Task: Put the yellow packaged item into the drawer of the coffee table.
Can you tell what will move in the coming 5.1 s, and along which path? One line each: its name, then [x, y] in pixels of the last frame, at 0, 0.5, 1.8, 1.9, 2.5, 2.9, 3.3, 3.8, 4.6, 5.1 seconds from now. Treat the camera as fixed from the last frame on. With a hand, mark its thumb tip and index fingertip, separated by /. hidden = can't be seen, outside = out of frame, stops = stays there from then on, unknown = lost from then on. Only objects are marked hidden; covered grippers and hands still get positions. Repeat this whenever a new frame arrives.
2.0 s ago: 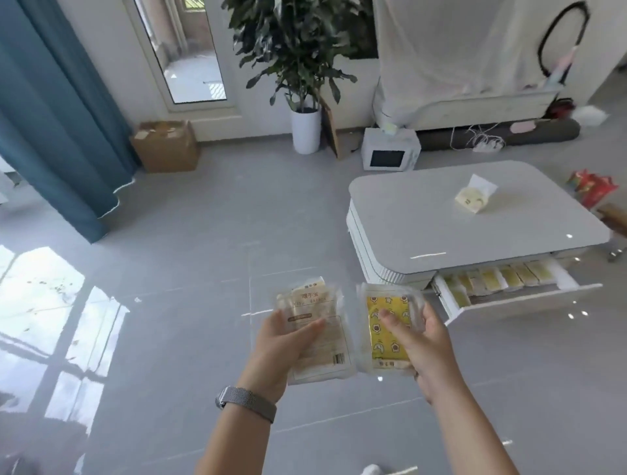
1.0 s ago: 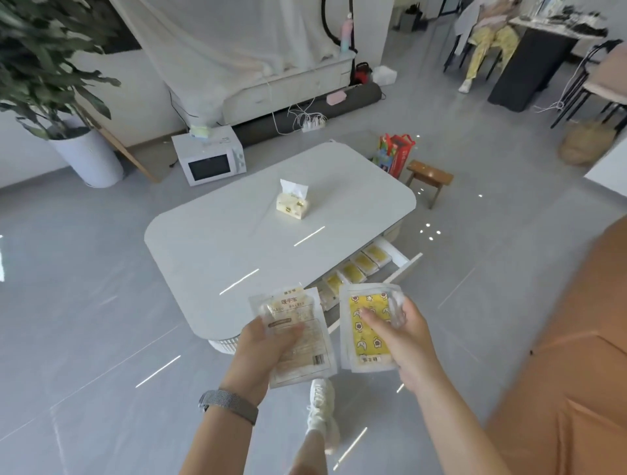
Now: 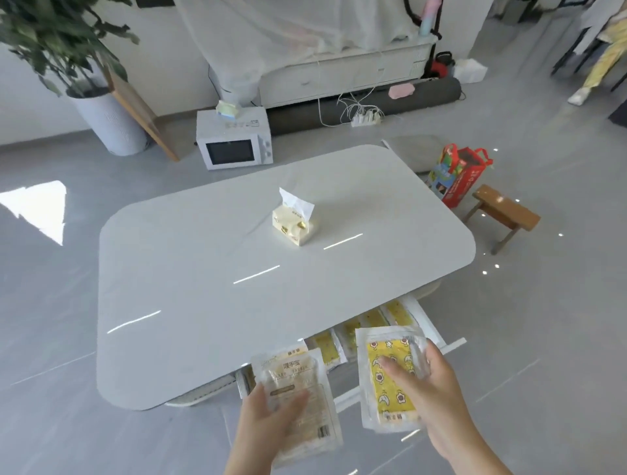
yellow patterned packet: [392, 377] [344, 380] [302, 384] [302, 383] [299, 387] [296, 391] [299, 385] [300, 388] [291, 385] [293, 394]
packet bunch with beige printed back: [297, 402] [297, 398] [281, 389] [282, 388] hidden hidden hidden hidden hidden hidden
left hand: [310, 397]/[297, 386] [301, 394]/[284, 371] [277, 376]/[283, 373] [283, 374]/[286, 369] [286, 375]/[292, 370] [280, 374]/[292, 373] [281, 369]/[283, 360] [296, 386]/[298, 372] [273, 371]/[268, 359] [277, 370]/[278, 366]
right hand: [381, 362]/[393, 338] [337, 370]/[348, 356] [299, 378]/[298, 365] [300, 375]/[298, 368] [296, 378]/[291, 367] [292, 386]/[290, 369] [296, 382]/[295, 367] [297, 379]/[297, 368] [294, 392]/[291, 377] [294, 394]/[290, 377]

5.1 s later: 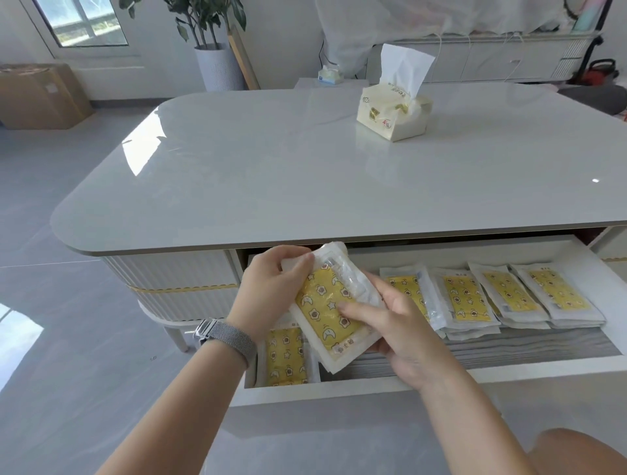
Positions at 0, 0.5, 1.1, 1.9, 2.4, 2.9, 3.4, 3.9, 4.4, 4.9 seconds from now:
yellow patterned packet: [331, 307] [357, 293] [347, 289] [347, 334] [338, 349] [337, 347] [339, 340] stops
left hand: [312, 252]/[317, 251] [319, 260]/[345, 271] [324, 264]/[334, 272] [285, 330]/[281, 344] [311, 346]/[315, 331] [321, 349]/[339, 342] [330, 358]/[350, 351] [339, 330]/[348, 312] [323, 285]/[322, 268] unknown
right hand: [333, 303]/[335, 270] [377, 266]/[371, 269] [365, 251]/[358, 262] [329, 316]/[348, 312] [334, 343]/[342, 349] [331, 340]/[371, 357] [384, 340]/[359, 292] [381, 348]/[366, 268] [420, 282]/[419, 262] unknown

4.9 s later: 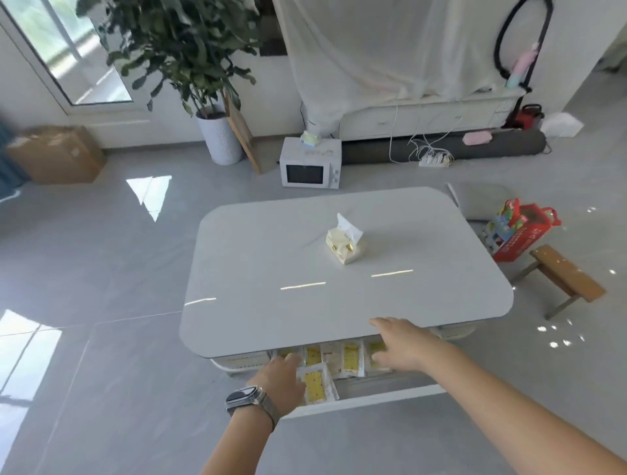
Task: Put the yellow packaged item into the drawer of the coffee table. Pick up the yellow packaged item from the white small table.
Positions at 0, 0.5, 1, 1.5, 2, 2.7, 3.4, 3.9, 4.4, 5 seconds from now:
left hand: [300, 378]/[297, 357] [220, 403]/[216, 352] outside unknown
right hand: [376, 350]/[372, 322] [301, 373]/[301, 316] outside outside unknown

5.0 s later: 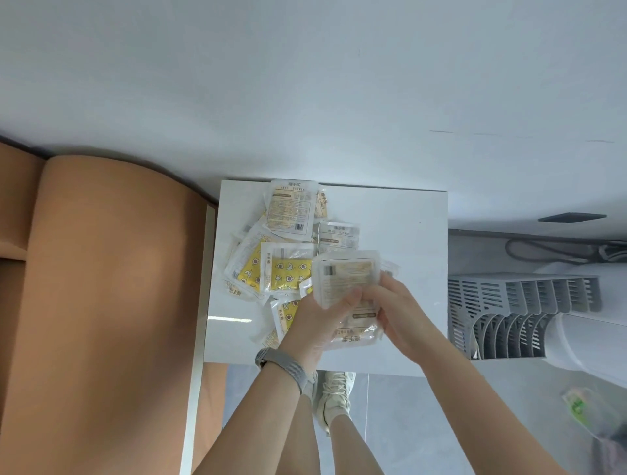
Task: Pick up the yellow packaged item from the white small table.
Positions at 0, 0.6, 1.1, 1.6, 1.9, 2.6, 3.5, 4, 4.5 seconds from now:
packet with beige printed back: [347, 294] [304, 312] [290, 317] [281, 304] hidden hidden hidden hidden hidden
yellow patterned packet: [365, 287] [366, 284] [365, 278] [319, 313] [297, 306] [272, 315] [272, 321] [282, 323] [283, 319]
darker yellow patterned packet: [338, 238] [338, 238] [338, 238] [338, 238] [338, 238] [338, 242] [370, 255] [364, 290] [364, 288]
left hand: [366, 287]/[359, 280] [314, 306]/[309, 300] [289, 303]/[291, 302] [296, 292]/[310, 296] [300, 291]/[302, 290] [267, 296]/[266, 290] [268, 300]/[269, 296] [280, 304]/[279, 299] [280, 301]/[279, 296]
right hand: [357, 294]/[337, 276] [347, 297]/[392, 265] [364, 284]/[374, 277] [312, 312]/[323, 307] [309, 305]/[320, 327] [307, 236]/[367, 222] [356, 240]/[361, 239] [344, 278]/[364, 287] [344, 276]/[369, 275]

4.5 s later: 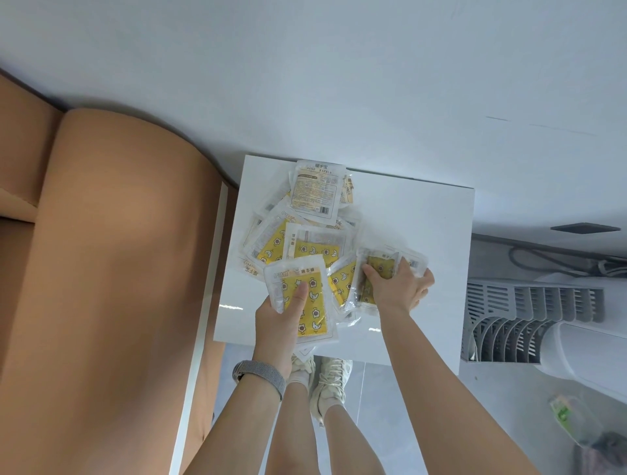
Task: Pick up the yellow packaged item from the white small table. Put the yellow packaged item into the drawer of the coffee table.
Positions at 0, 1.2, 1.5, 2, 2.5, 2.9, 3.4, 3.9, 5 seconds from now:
yellow patterned packet: [304, 302] hidden hidden hidden hidden hidden hidden hidden outside
darker yellow patterned packet: [380, 279] hidden hidden hidden hidden hidden hidden hidden outside

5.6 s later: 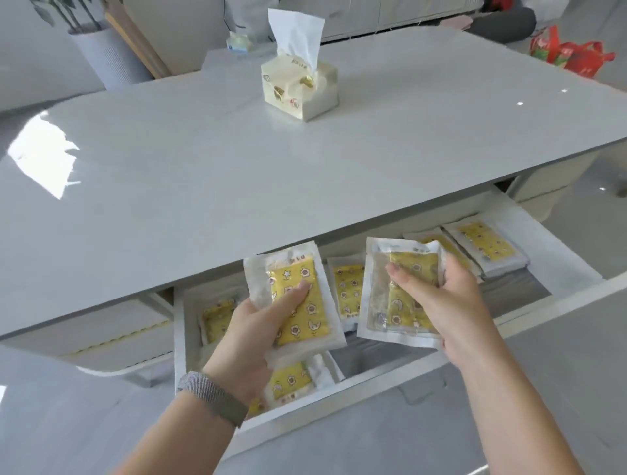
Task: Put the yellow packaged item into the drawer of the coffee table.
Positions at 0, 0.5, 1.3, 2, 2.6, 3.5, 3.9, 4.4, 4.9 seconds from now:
yellow patterned packet: [297, 302] [324, 314] hidden hidden hidden hidden hidden hidden hidden
darker yellow patterned packet: [406, 292] [364, 284] [326, 300] [308, 261] [331, 286] [358, 299] [364, 328] [356, 343] [350, 344]
left hand: [307, 289]/[314, 294] [336, 293]/[343, 296] [323, 280]/[341, 282] [303, 241]/[312, 238] [343, 266]/[336, 255] [322, 271]/[316, 306] [299, 335]/[316, 315] [287, 341]/[318, 333] [296, 344]/[353, 323]
right hand: [384, 266]/[401, 249] [360, 253]/[351, 250] [324, 258]/[341, 234] [356, 260]/[342, 232] [348, 256]/[338, 238] [350, 273]/[354, 286] [344, 309]/[368, 298] [345, 326]/[366, 319] [360, 295]/[357, 265]

